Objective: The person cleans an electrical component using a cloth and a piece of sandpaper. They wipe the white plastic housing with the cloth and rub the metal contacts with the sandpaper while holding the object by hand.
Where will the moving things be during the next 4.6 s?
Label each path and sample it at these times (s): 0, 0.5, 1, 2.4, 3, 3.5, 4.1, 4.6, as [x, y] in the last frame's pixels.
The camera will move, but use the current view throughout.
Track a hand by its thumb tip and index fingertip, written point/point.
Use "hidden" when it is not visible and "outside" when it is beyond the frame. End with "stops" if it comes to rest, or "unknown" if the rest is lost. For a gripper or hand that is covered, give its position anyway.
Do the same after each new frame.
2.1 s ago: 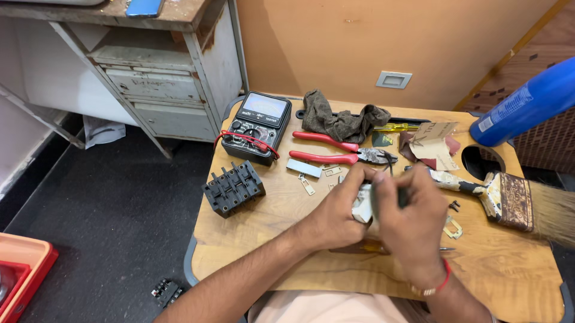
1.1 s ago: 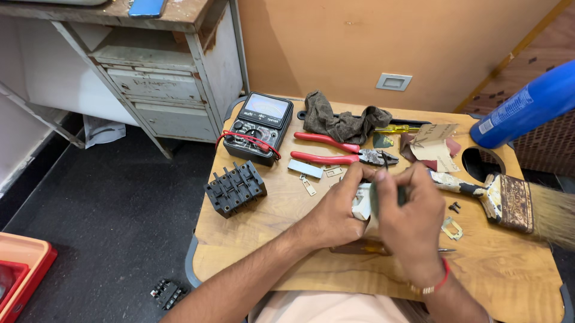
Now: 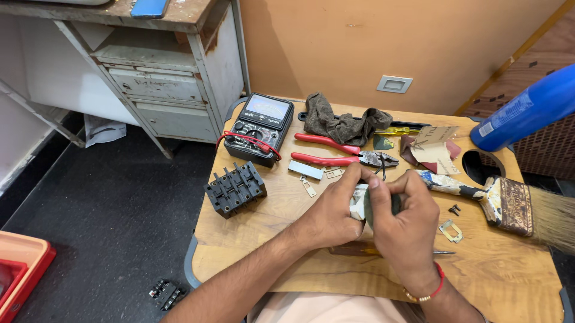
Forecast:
left hand: [361, 216]/[370, 179] [360, 215]/[369, 178] [358, 217]/[368, 178] [369, 218]/[369, 179] [380, 224]/[372, 180] [380, 228]/[373, 184] [373, 225]/[372, 182] [374, 221]/[376, 182]

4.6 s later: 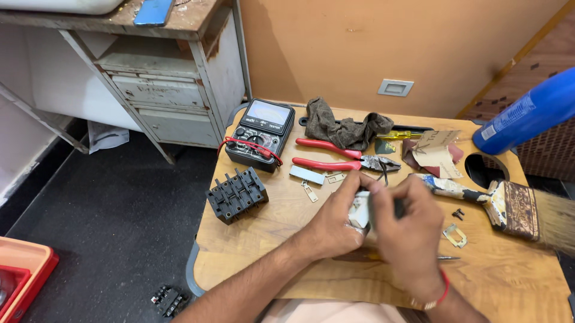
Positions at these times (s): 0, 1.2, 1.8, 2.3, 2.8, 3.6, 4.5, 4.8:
dark green sandpaper piece: [384, 209] [377, 209] [379, 198] [386, 196] [382, 202] [391, 197] [390, 203] [386, 199]
left hand: [375, 224]/[376, 186] [369, 223]/[370, 183] [375, 215]/[375, 180] [372, 213]/[374, 172] [374, 215]/[370, 179] [379, 218]/[379, 190] [368, 208]/[370, 181] [368, 211]/[373, 178]
right hand: [377, 185]/[389, 205] [370, 185]/[383, 206] [383, 170]/[390, 183] [386, 171]/[398, 180] [374, 180]/[384, 186] [397, 171]/[410, 185] [385, 181]/[395, 201] [381, 176]/[391, 193]

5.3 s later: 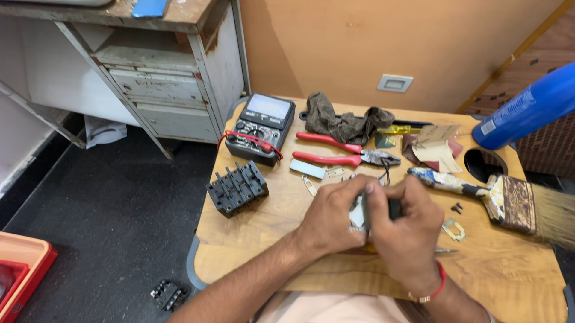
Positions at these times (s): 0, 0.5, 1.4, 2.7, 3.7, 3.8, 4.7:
dark green sandpaper piece: [382, 209] [384, 206] [381, 207] [379, 210] [381, 195] [384, 193] [374, 203]
left hand: [371, 222]/[376, 187] [377, 221]/[377, 182] [370, 216]/[373, 183] [384, 216]/[358, 170] [376, 221]/[358, 168] [381, 224]/[360, 173] [384, 232]/[365, 179]
right hand: [373, 187]/[385, 203] [378, 184]/[390, 202] [376, 186]/[389, 203] [385, 182]/[392, 188] [374, 173]/[385, 188] [381, 167]/[392, 181] [377, 176]/[386, 189]

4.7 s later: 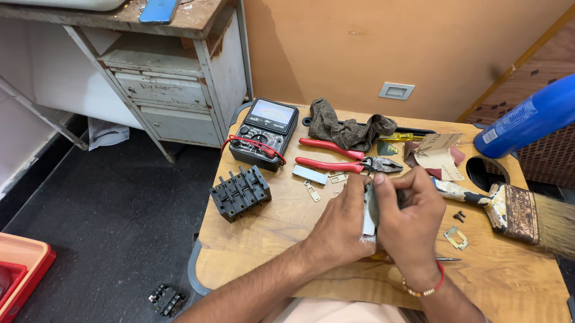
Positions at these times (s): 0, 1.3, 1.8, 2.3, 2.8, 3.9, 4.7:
dark green sandpaper piece: [376, 204] [381, 213] [386, 214] [389, 200] [384, 207] [387, 210] [389, 196]
left hand: [386, 233]/[367, 180] [373, 226]/[364, 183] [378, 228]/[366, 177] [370, 229]/[365, 182] [369, 230]/[367, 184] [378, 229]/[362, 178] [384, 230]/[362, 181]
right hand: [380, 177]/[389, 190] [372, 190]/[384, 204] [378, 191]/[389, 208] [387, 176]/[396, 191] [377, 184]/[387, 201] [381, 187]/[393, 206] [387, 172]/[398, 187]

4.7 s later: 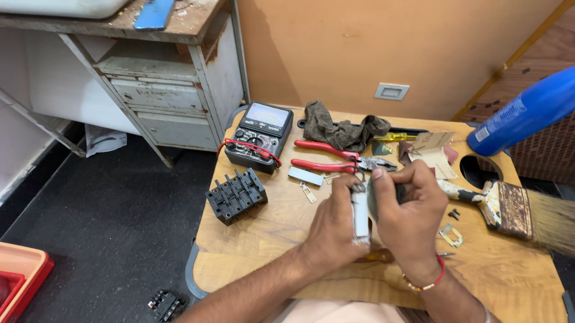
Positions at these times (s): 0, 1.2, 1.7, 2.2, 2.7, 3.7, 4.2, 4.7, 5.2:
dark green sandpaper piece: [382, 196] [379, 198] [380, 204] [377, 213] [382, 203] [376, 212] [380, 199] [383, 203] [381, 216]
left hand: [378, 230]/[356, 182] [369, 234]/[360, 182] [370, 233]/[358, 182] [369, 230]/[363, 181] [376, 231]/[358, 177] [378, 217]/[356, 170] [379, 229]/[361, 176] [371, 231]/[359, 177] [370, 235]/[365, 182]
right hand: [379, 172]/[390, 187] [381, 172]/[390, 187] [373, 182]/[385, 197] [370, 190]/[382, 205] [383, 178]/[394, 195] [368, 190]/[378, 205] [379, 175]/[389, 191] [373, 182]/[385, 198] [370, 196]/[381, 214]

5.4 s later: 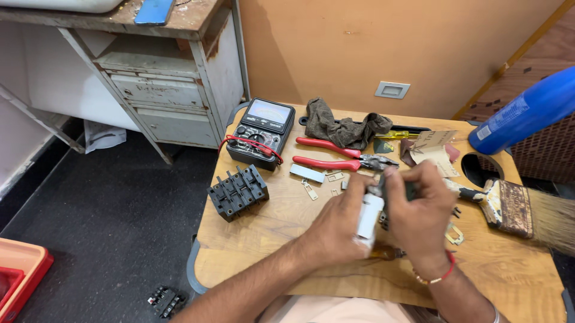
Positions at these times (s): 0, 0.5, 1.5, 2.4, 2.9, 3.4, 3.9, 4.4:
dark green sandpaper piece: [396, 191] [383, 206] [393, 203] [389, 209] [391, 199] [387, 201] [382, 217] [388, 194]
right hand: [389, 171]/[400, 187] [390, 180]/[402, 192] [398, 178]/[410, 188] [383, 186]/[397, 201] [385, 178]/[396, 193] [376, 180]/[389, 195] [372, 197]/[386, 209] [387, 170]/[397, 186]

